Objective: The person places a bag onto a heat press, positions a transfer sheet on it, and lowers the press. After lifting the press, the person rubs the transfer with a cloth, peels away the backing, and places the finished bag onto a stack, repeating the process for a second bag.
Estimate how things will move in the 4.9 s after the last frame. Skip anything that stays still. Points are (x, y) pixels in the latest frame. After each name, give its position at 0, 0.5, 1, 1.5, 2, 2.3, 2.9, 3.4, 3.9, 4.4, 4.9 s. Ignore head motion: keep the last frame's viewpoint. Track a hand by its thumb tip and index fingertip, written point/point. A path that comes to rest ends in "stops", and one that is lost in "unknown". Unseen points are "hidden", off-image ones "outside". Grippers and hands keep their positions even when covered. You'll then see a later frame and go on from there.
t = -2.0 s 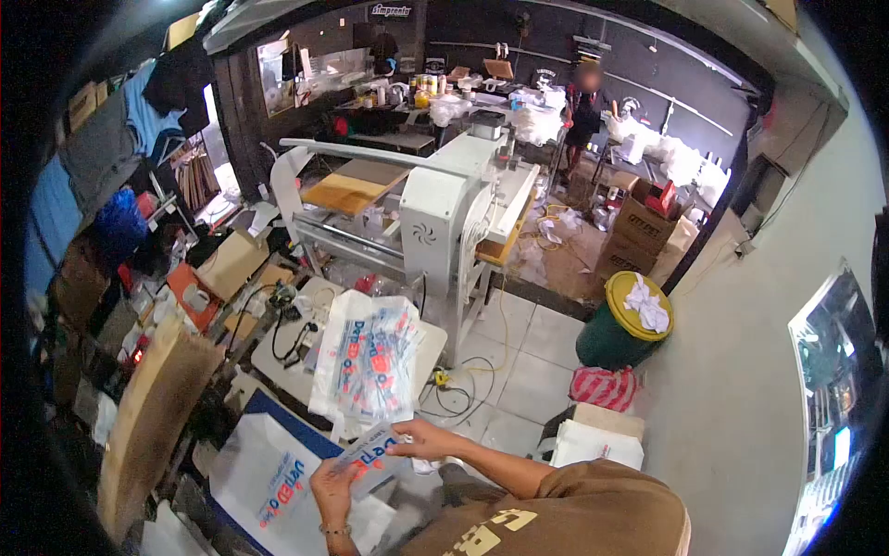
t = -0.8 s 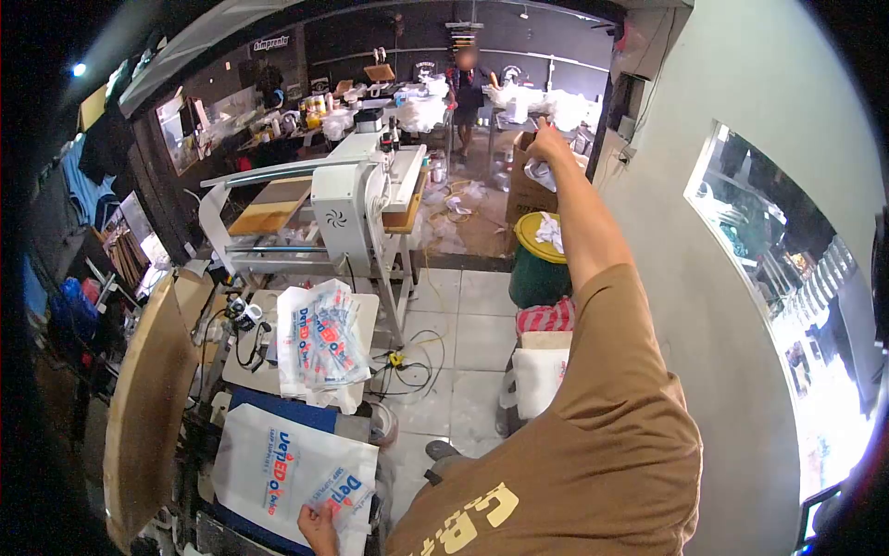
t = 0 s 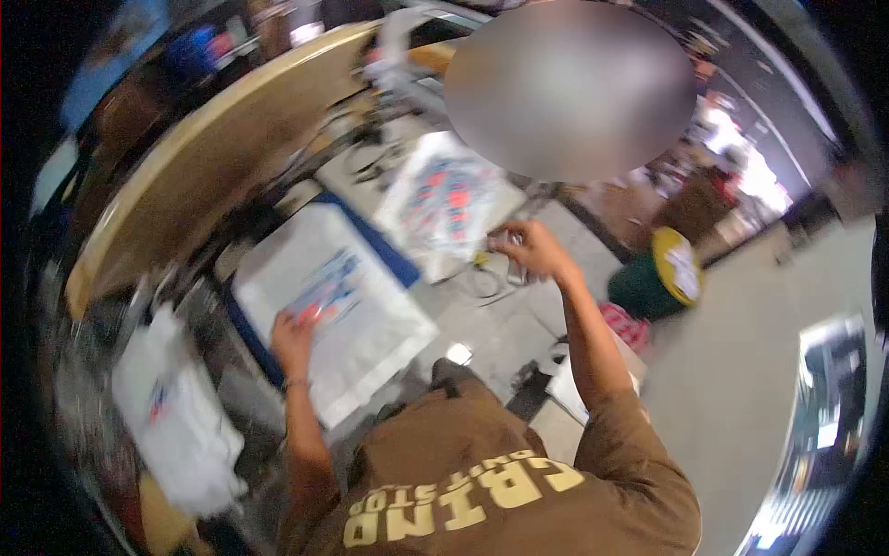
clear printed transfer sheet: (322, 297) (333, 289) (330, 285) (329, 280) (331, 277) (332, 277) (332, 276) (327, 285) stops
crumpled white cloth: (517, 267) hidden hidden hidden hidden hidden (391, 289) (394, 288) (388, 286) stops
left hand: (310, 314)/(295, 315) (321, 301)/(294, 293) (335, 305)/(316, 289) (334, 294)/(316, 278) (336, 294)/(320, 277) (337, 293)/(323, 275) (346, 282)/(327, 268) (313, 306)/(299, 287) (312, 301)/(298, 286) stops
right hand: (490, 246)/(492, 234) (372, 285)/(369, 267) (371, 285)/(360, 268) (365, 280)/(363, 266) (366, 278)/(364, 265) (370, 278)/(369, 268) (374, 274)/(366, 266) (365, 275)/(363, 267) (357, 274)/(348, 261) (353, 271)/(339, 254) (354, 272)/(341, 254)

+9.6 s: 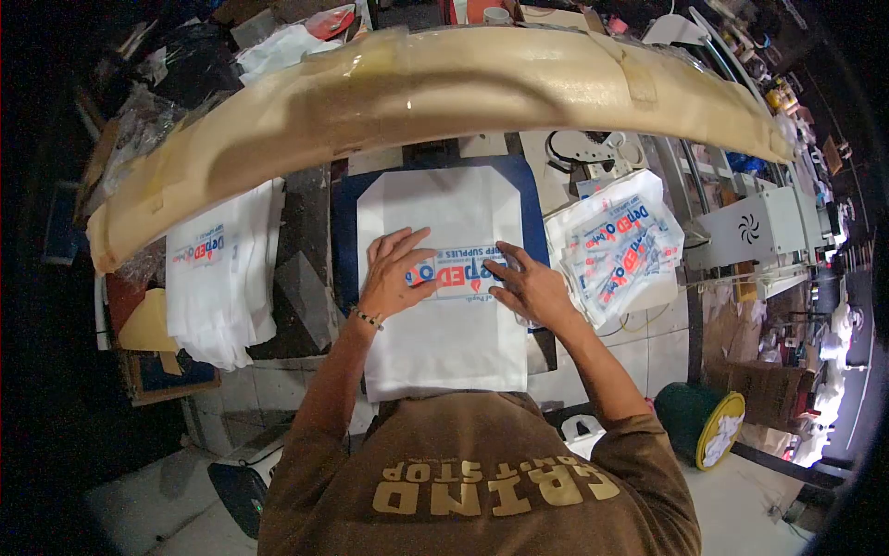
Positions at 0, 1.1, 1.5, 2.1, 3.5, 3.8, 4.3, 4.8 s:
left hand: (436, 283)/(431, 253) (435, 283)/(426, 247) (436, 281)/(432, 241) (433, 273)/(429, 230) (435, 277)/(431, 255) (440, 275)/(435, 250) (449, 283)/(448, 259) (450, 287)/(448, 256)
right hand: (494, 289)/(488, 259) (496, 288)/(489, 262) (496, 289)/(489, 262) (496, 289)/(490, 263) (495, 289)/(490, 263) (496, 289)/(494, 263) (506, 293)/(511, 260) (515, 296)/(511, 259)

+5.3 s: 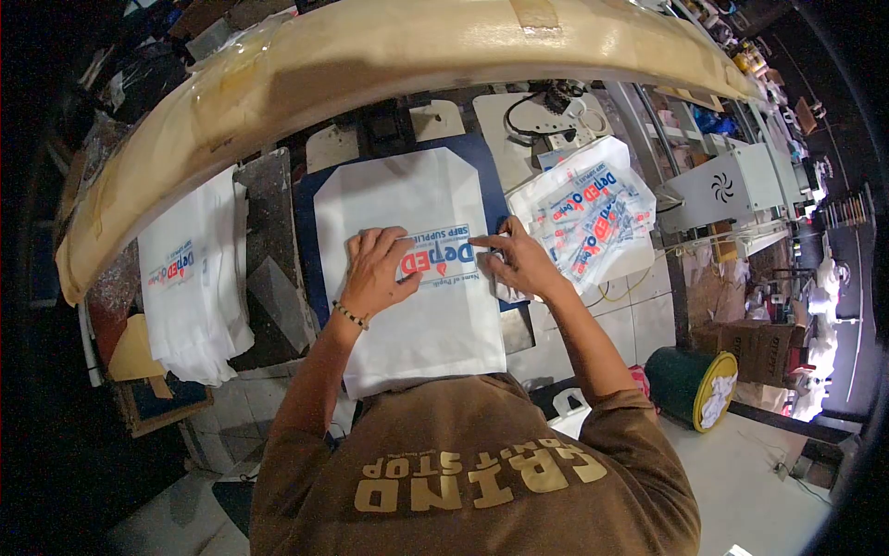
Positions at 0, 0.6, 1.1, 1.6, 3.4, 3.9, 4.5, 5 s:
crumpled white cloth: (506, 286) (503, 284) (503, 284) (504, 290) (553, 342) (564, 367) (578, 400) (466, 483)
heat press upper platen with handle: (379, 58) (379, 58) (379, 58) (379, 58) (379, 58) (376, 132) (376, 200) (431, 342)
left hand: (415, 273)/(411, 240) (415, 273)/(417, 246) (446, 265)/(435, 244) (454, 266)/(446, 236) (475, 279)/(477, 254) unknown
right hand: (486, 264)/(474, 239) (481, 269)/(476, 241) (480, 270)/(475, 239) (481, 269)/(477, 242) (549, 318)/(553, 311) unknown

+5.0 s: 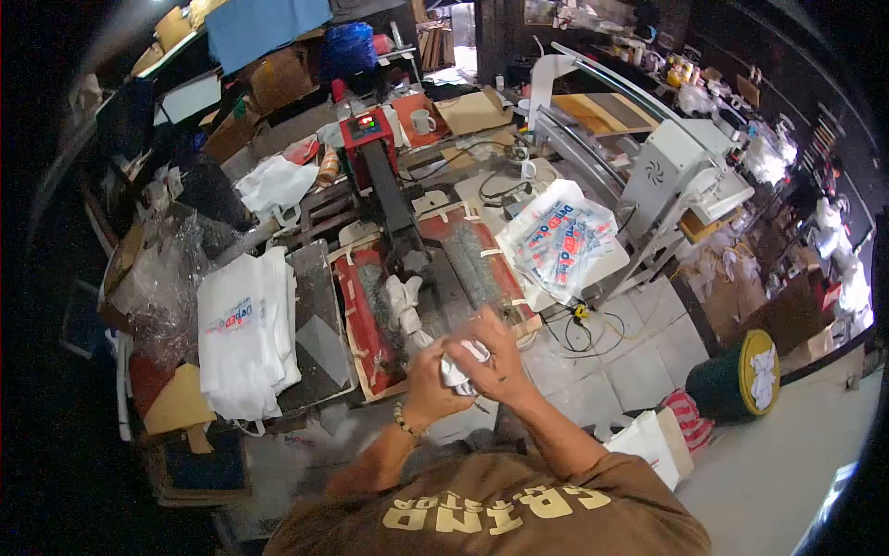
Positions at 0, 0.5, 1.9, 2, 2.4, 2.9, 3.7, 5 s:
crumpled white cloth: (464, 366) (443, 373) (444, 383) (444, 382) (444, 383) (443, 383) (443, 384) hidden
left hand: (477, 375)/(464, 353) (417, 307)/(410, 295) (417, 256)/(396, 255) stops
right hand: (460, 340)/(466, 330) (444, 383)/(448, 354) (462, 396)/(451, 370) stops

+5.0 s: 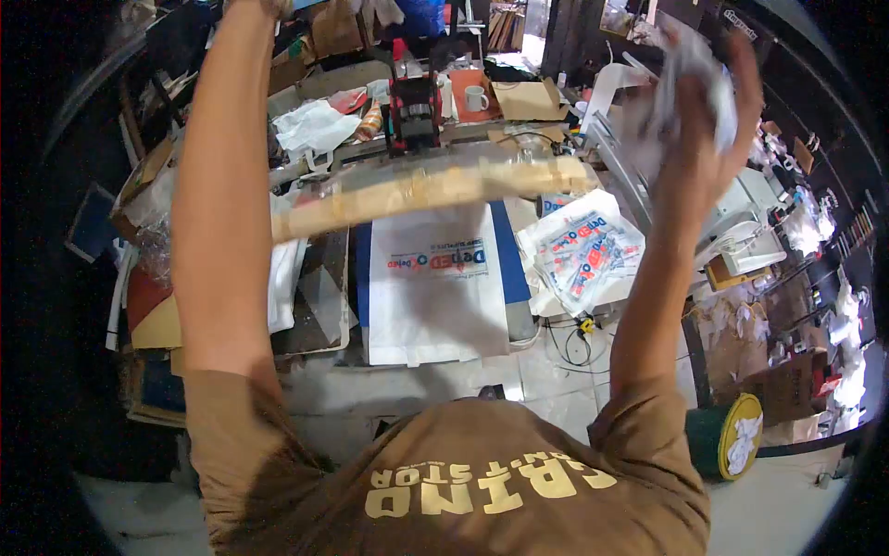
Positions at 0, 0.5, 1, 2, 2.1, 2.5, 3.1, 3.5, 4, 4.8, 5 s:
crumpled white cloth: hidden (553, 343) (498, 296) (487, 274) (462, 276) (472, 274) (453, 243) (443, 251) (472, 244) (481, 248) (468, 247)
heat press upper platen with handle: hidden (421, 133) (422, 114) stops

